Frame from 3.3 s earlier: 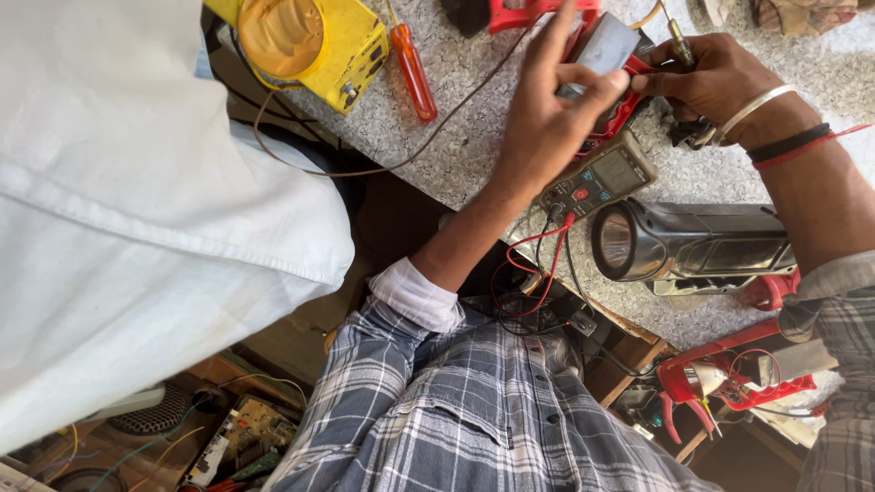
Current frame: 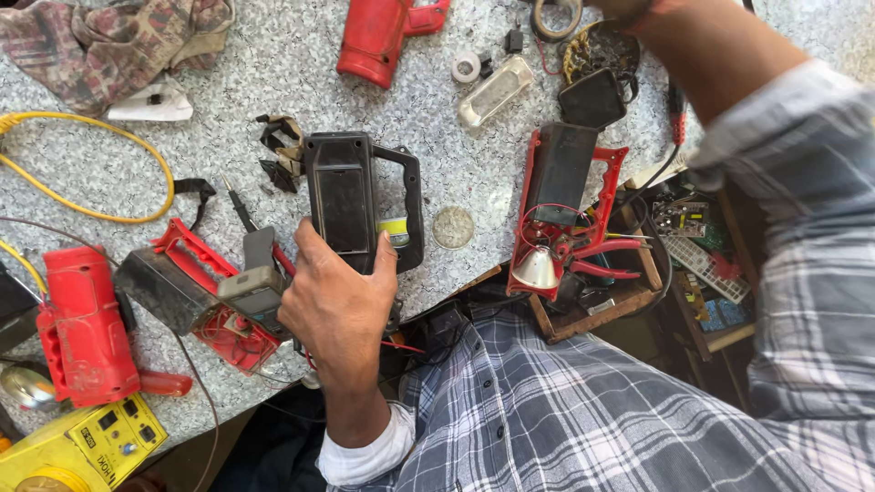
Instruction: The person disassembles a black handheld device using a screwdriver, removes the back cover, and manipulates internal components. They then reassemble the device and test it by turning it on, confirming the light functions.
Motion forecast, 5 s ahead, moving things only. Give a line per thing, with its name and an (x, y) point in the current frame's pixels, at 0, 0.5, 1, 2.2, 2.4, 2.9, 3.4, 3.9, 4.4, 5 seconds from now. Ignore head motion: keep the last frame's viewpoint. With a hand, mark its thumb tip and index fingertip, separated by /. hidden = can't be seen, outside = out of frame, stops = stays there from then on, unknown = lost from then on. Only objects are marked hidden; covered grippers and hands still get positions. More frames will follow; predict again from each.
black handheld flashlight: (349, 212) (360, 213) (395, 206) (379, 219) (381, 214) (367, 226) (351, 246) (353, 244) (348, 230) (354, 221)
translucent yellowish screwdriver: hidden hidden (478, 63) (491, 98) (493, 97) (479, 91) (411, 183) (391, 226) (380, 229) (421, 121)
left hand: (387, 238)/(304, 223) (395, 237)/(316, 219) (418, 245)/(351, 199) (408, 258)/(337, 212) (409, 255)/(336, 210) (416, 292)/(318, 233) (404, 306)/(318, 270) (403, 302)/(316, 263) (400, 296)/(324, 246) (410, 294)/(330, 253)

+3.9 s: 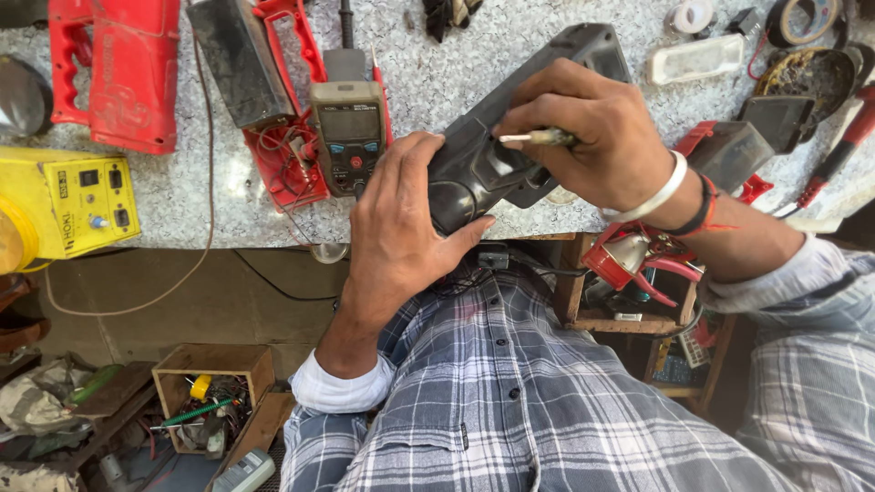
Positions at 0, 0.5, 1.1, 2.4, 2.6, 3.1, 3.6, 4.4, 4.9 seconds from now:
black handheld flashlight: (517, 131) (519, 118) (531, 117) (494, 121) (491, 128) (500, 136) (496, 132) (496, 130) (497, 124)
translucent yellowish screwdriver: (544, 137) (524, 134) (680, 41) (502, 97) (504, 89) (511, 79) (498, 75) (489, 82) (499, 63)
left hand: (488, 221)/(438, 133) (491, 214)/(448, 120) (494, 217)/(453, 131) (511, 188)/(438, 108) (510, 196)/(431, 116) (512, 198)/(438, 129) (504, 196)/(429, 127) (504, 197)/(434, 123) (512, 194)/(435, 114)
right hand: (524, 144)/(509, 126) (527, 136)/(493, 114) (663, 86)/(677, 12) (488, 107)/(476, 37) (487, 104)/(476, 34) (498, 104)/(481, 36) (478, 105)/(447, 20) (482, 120)/(419, 31) (485, 92)/outside

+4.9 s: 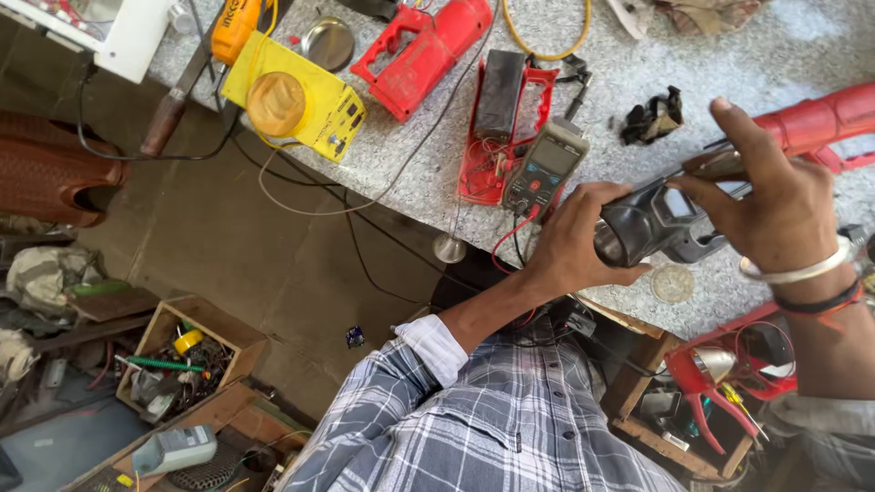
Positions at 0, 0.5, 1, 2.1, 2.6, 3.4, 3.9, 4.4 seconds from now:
black handheld flashlight: (677, 209) (675, 209) (673, 211) (668, 218) (670, 217) (655, 217) (669, 216) (697, 182)
translucent yellowish screwdriver: (714, 165) (723, 168) (727, 167) (703, 170) hidden hidden (719, 224) (703, 253)
left hand: (645, 273)/(624, 186) (646, 275)/(624, 192) (643, 274)/(619, 192) (633, 274)/(613, 197) (624, 273)/(603, 195) (625, 277)/(604, 194) (659, 232)/(643, 201) (665, 236)/(681, 136)
right hand: (684, 182)/(717, 109) (696, 192)/(718, 121) (685, 182)/(719, 122) (672, 194)/(702, 119) (675, 192)/(709, 102) (654, 193)/(707, 187) (707, 230)/(716, 223) (703, 262)/(710, 258)

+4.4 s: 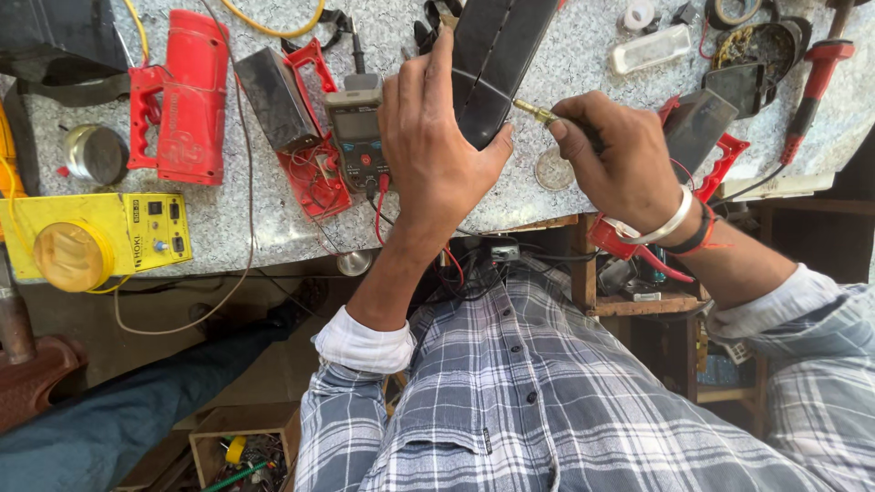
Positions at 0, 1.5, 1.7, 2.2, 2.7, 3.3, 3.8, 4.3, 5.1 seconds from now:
black handheld flashlight: (495, 57) (498, 76) (499, 71) (499, 70) (498, 71) (495, 69) (494, 72) (483, 75) (498, 71)
translucent yellowish screwdriver: (550, 119) (542, 140) (532, 132) (527, 127) (528, 129) (532, 133) (541, 138) (519, 122) (549, 143)
left hand: (508, 124)/(442, 25) (503, 144)/(447, 56) (505, 142)/(449, 53) (500, 141)/(445, 49) (501, 141)/(446, 52) (497, 144)/(444, 53) (499, 143)/(443, 53) (499, 140)/(433, 53) (503, 154)/(437, 66)
right hand: (554, 128)/(559, 120) (524, 143)/(544, 137) (524, 156)/(530, 145) (523, 148)/(521, 144) (526, 133)/(522, 152) (522, 141)/(527, 141) (521, 130)/(517, 140) (523, 127)/(522, 134) (556, 163)/(554, 155)

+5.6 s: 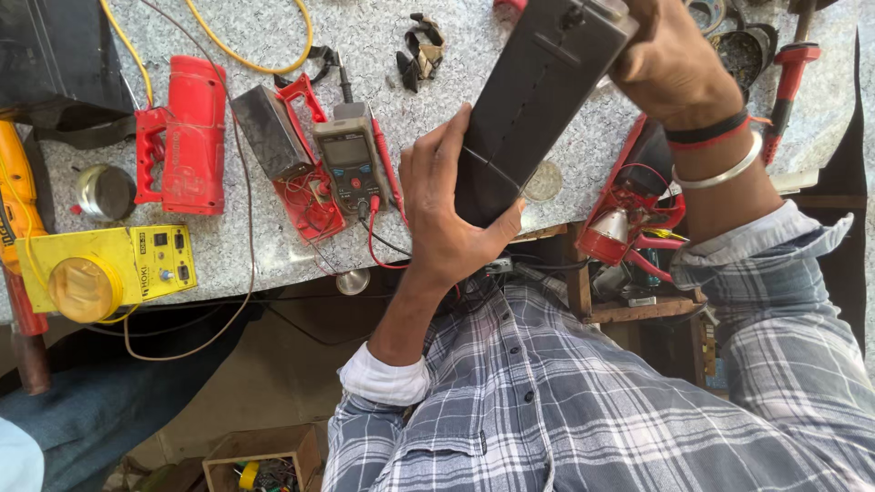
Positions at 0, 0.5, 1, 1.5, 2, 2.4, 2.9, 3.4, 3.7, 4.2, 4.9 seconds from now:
black handheld flashlight: (533, 102) (530, 127) (492, 129) (488, 133) (497, 123) (498, 124) (482, 127) (507, 139) (509, 120) (491, 101) (483, 95)
translucent yellowish screwdriver: (561, 114) (613, 46) (611, 86) (589, 158) (613, 154) (603, 153) (578, 76) (585, 67) (577, 65) (538, 76) (484, 118)
left hand: (515, 202)/(460, 108) (552, 178)/(481, 91) (513, 187)/(444, 133) (535, 192)/(452, 123) (557, 179)/(504, 108) (544, 191)/(492, 119) (406, 136)/(389, 97) (417, 151)/(411, 119) (462, 171)/(439, 132) (473, 149)/(436, 109) (436, 114)/(432, 91)
right hand: (625, 82)/outside (575, 158)/(561, 51) (556, 172)/(559, 70) (541, 177)/(533, 125) (538, 172)/(543, 116) (537, 186)/(531, 128) (537, 99)/(540, 49) (548, 88)/(551, 58) (552, 91)/(546, 53) (528, 91)/(542, 51) (487, 130)/(489, 108)

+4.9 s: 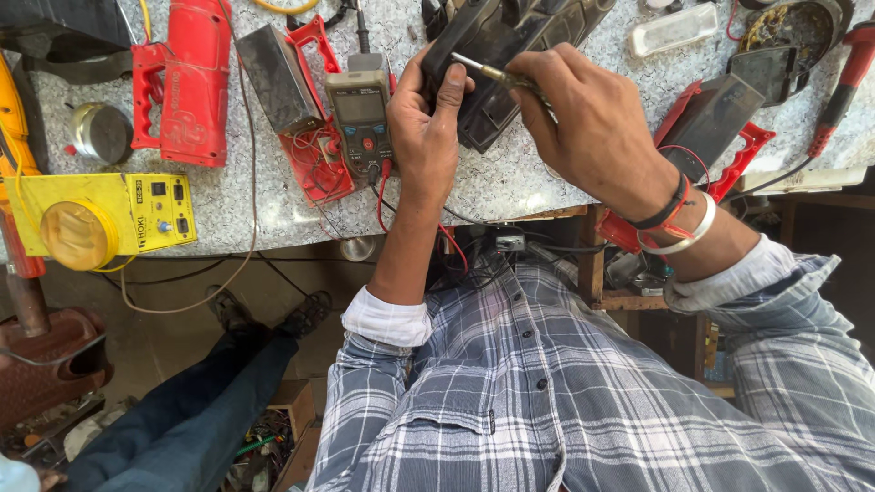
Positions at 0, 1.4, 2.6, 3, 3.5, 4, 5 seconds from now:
black handheld flashlight: (513, 55) (570, 69) (512, 96) (504, 96) (504, 95) (507, 93) (483, 100)
translucent yellowish screwdriver: (513, 79) (556, 160) hidden hidden (652, 75) stops
yellow and white LED strip: hidden hidden (459, 79) (465, 69) (514, 138) (519, 137) (490, 138)
left hand: (459, 72)/(456, 46) (525, 109)/(522, 124) (480, 116)/(452, 73) (467, 75)/(430, 35) (515, 181)/(531, 164) (529, 179)/(525, 141) (490, 156)/(454, 98)
right hand: (515, 94)/(520, 68) (566, 162)/(564, 164) (586, 76)/(568, 60) (574, 74)/(551, 63) (577, 106)/(555, 73) (576, 120)/(570, 74) (572, 59)/(548, 91)

